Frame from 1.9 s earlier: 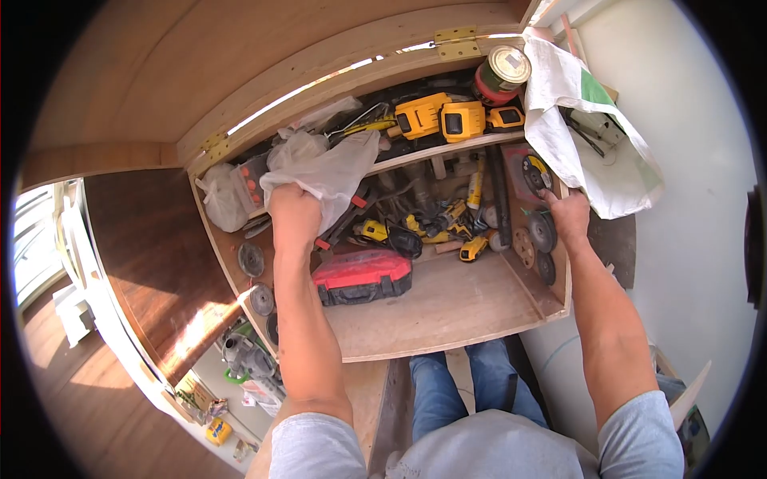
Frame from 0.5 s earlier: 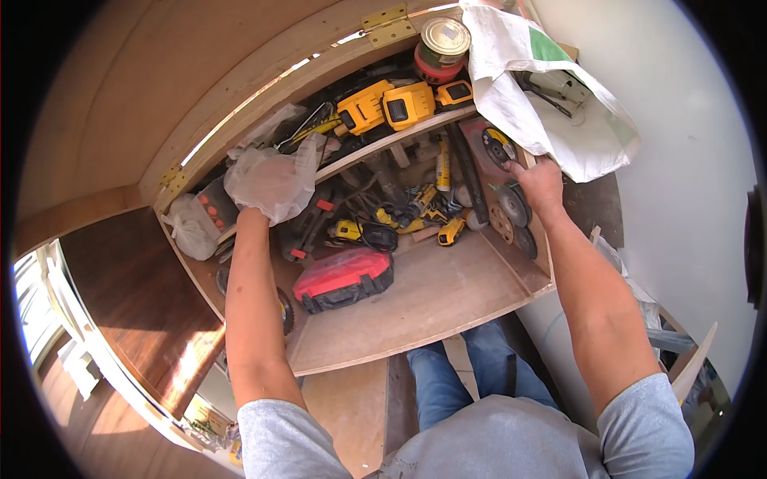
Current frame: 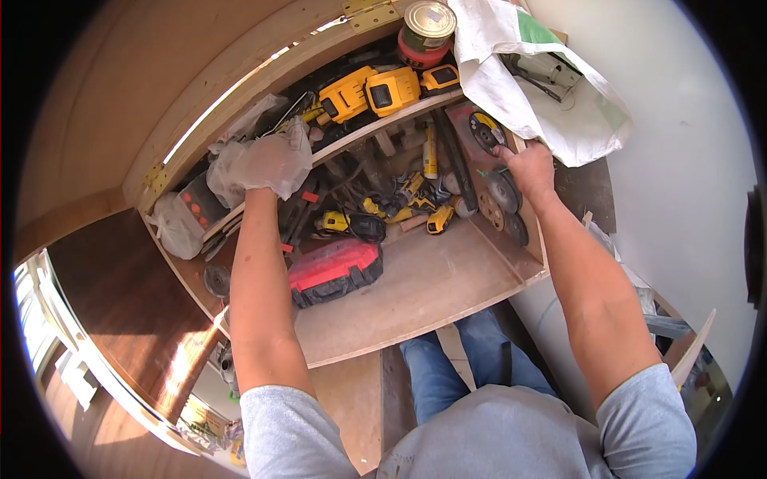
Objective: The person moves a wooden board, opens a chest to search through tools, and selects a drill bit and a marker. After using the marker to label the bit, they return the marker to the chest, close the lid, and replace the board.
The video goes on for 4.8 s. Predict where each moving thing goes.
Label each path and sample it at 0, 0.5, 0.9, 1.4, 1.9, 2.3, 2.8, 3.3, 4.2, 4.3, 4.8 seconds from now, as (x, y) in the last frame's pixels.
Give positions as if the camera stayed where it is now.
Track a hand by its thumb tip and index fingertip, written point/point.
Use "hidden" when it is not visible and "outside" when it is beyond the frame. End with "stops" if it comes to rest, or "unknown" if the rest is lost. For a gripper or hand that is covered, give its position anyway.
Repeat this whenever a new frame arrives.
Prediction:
thin translucent plastic bag: (266, 165) (253, 198) (262, 204) stops
red drill bit tube: hidden hidden (284, 379) outside outside outside outside outside outside stops
red tube cap with yellow label: hidden hidden (276, 367) outside outside outside outside outside outside outside outside
left hand: (300, 133)/(295, 148) (240, 234)/(239, 231) (295, 389)/(289, 373) outside outside outside outside outside outside outside outside
right hand: (499, 149)/(519, 140) (497, 148)/(520, 141) (497, 188)/(527, 182) outside outside outside outside outside outside outside outside

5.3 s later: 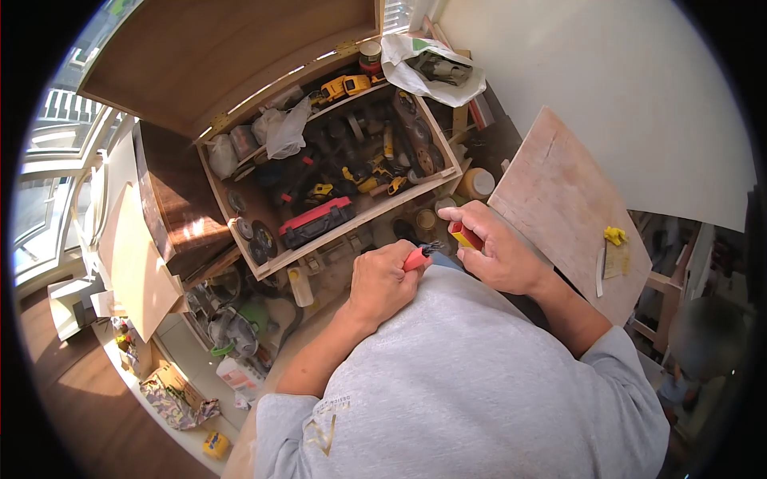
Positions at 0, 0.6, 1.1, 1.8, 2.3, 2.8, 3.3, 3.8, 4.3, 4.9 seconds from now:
red drill bit tube: (415, 259) (419, 269) (427, 284) (401, 288) (387, 289) (365, 294) (372, 246) (403, 258) (406, 260) hidden
red tube cap with yellow label: (464, 236) (459, 260) (444, 283) (419, 287) (406, 287) (377, 294) (381, 249) (409, 267) (407, 270) hidden
left hand: (422, 263)/(413, 263) (418, 274)/(419, 267) (412, 287)/(410, 282) (393, 267)/(404, 235) (304, 268)/(346, 224) (321, 245)/(348, 210) (340, 230)/(353, 226) (392, 232)/(401, 231) (412, 234)/(414, 236) (437, 221)/(433, 223)
right hand: (457, 256)/(445, 217) (461, 266)/(443, 251) (433, 291)/(425, 276) (411, 296)/(407, 282) (397, 300)/(396, 282) (360, 315)/(359, 294) (370, 258)/(364, 242) (412, 254)/(409, 235) (506, 211)/(502, 180) (624, 256)/(635, 256)

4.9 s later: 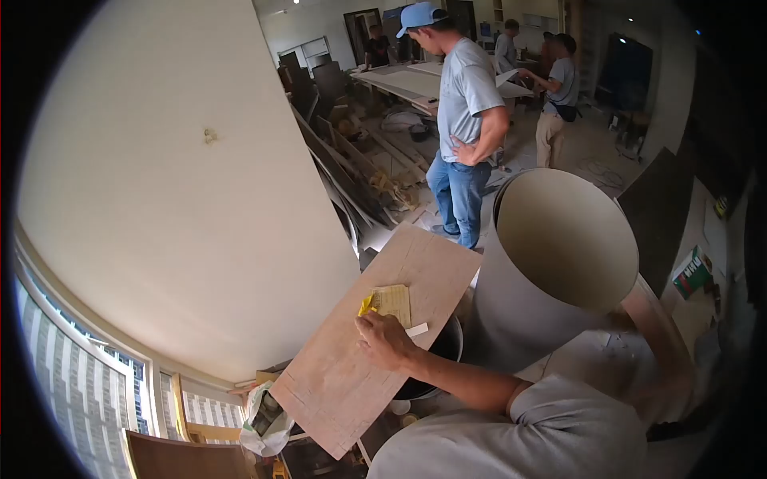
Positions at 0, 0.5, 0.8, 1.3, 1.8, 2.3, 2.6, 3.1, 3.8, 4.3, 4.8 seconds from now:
left hand: (379, 457)/(380, 461) (379, 444)/(379, 447) (379, 450)/(378, 453) outside (364, 476)/outside (373, 478)/outside outside outside outside outside outside
right hand: (360, 345)/(359, 327) (397, 336)/(410, 308) (399, 341)/(412, 311) (400, 342)/(410, 312) (400, 344)/(408, 313) (401, 343)/(410, 312) (389, 342)/(392, 313) outside/(308, 478) outside (329, 463)/(321, 457) (313, 433)/(313, 428)

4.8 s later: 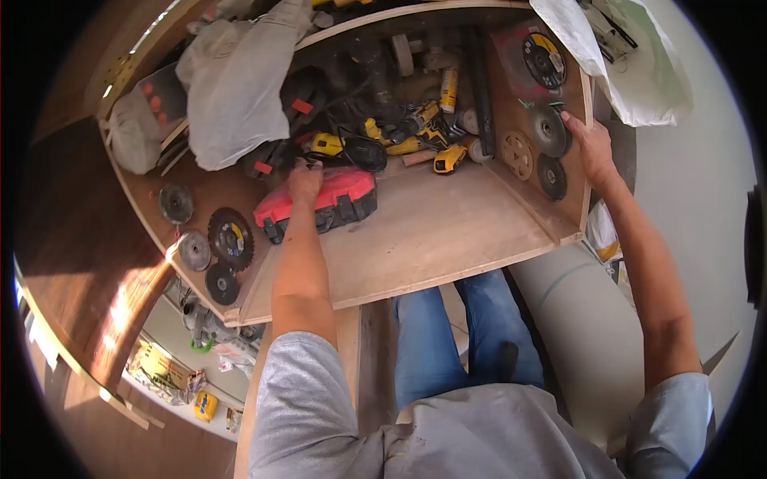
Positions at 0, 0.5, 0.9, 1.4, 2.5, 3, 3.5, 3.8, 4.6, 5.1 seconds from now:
thin translucent plastic bag: (237, 90) (237, 90) (237, 90) (237, 90) (237, 90) (237, 90) (302, 34) outside outside (361, 8)
red drill bit tube: hidden hidden hidden (311, 147) hidden hidden hidden (320, 16) hidden hidden
left hand: (318, 162)/(305, 162) (306, 140)/(294, 142) (303, 143)/(305, 136) (313, 154)/(304, 155) unknown
right hand: (564, 121)/(565, 115) (566, 127)/(562, 119) (569, 116)/(561, 120) (567, 116)/(567, 125) (568, 113)/(570, 113) (346, 96)/outside outside unknown

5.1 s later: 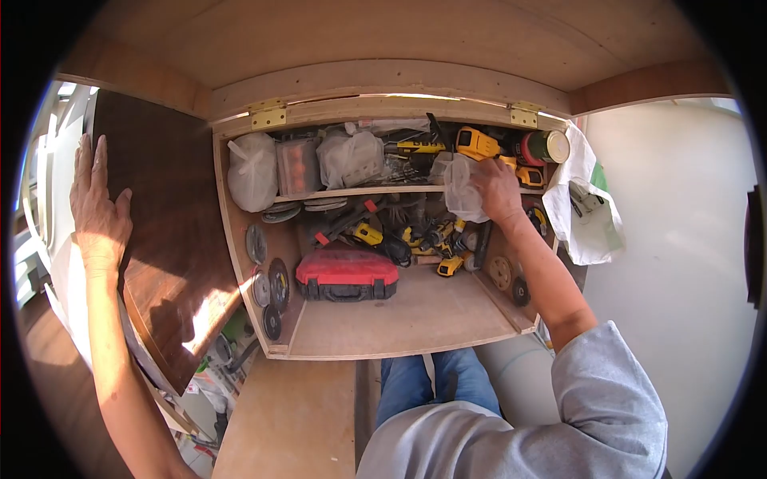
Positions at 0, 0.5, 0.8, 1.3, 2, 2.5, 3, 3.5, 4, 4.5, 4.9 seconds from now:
thin translucent plastic bag: (463, 187) (444, 184) (450, 166) (499, 128) (513, 145) stops
small black device with cord: hidden hidden hidden (439, 164) hidden hidden (471, 150) (488, 138) (474, 129) stops
right hand: (477, 186)/(473, 180) (445, 202)/(438, 180) (475, 163)/(465, 155) (525, 127)/(521, 118) (443, 171)/(431, 163) (454, 173)/(443, 161) (479, 155)/(483, 137) (489, 143)/(498, 133) (452, 160)/(452, 149) (422, 173)/(417, 168) (420, 176)/(421, 174)

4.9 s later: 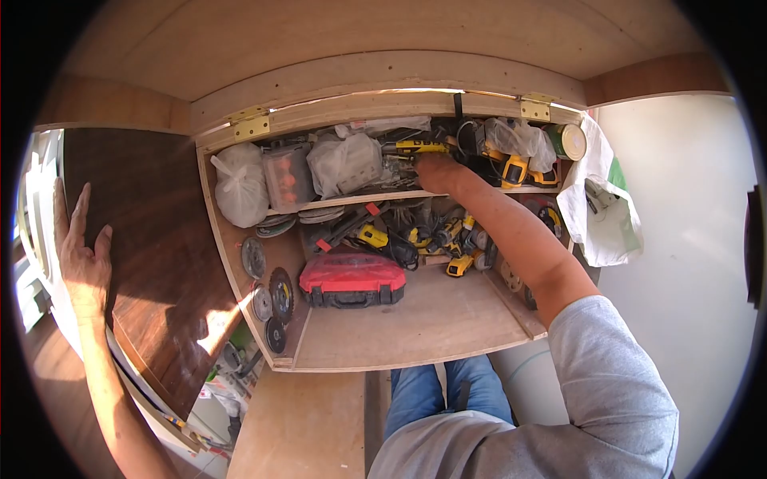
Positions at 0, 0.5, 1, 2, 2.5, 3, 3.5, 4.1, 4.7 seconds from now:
white plastic bag with a box inside: (345, 164) (345, 164) (345, 164) (345, 164) (345, 164) (345, 164) (361, 160) (451, 147) (526, 116)
small metal tool bits: hidden hidden (409, 176) (443, 137) (436, 141) (402, 161) hidden hidden hidden
right hand: (423, 178)/(424, 175) (416, 181)/(427, 174) (416, 182)/(427, 173) (441, 143)/(438, 154) (438, 160)/(437, 156) (399, 173)/(402, 157) (379, 160)/(391, 148) (482, 126)/(481, 139) (550, 134)/(555, 118)

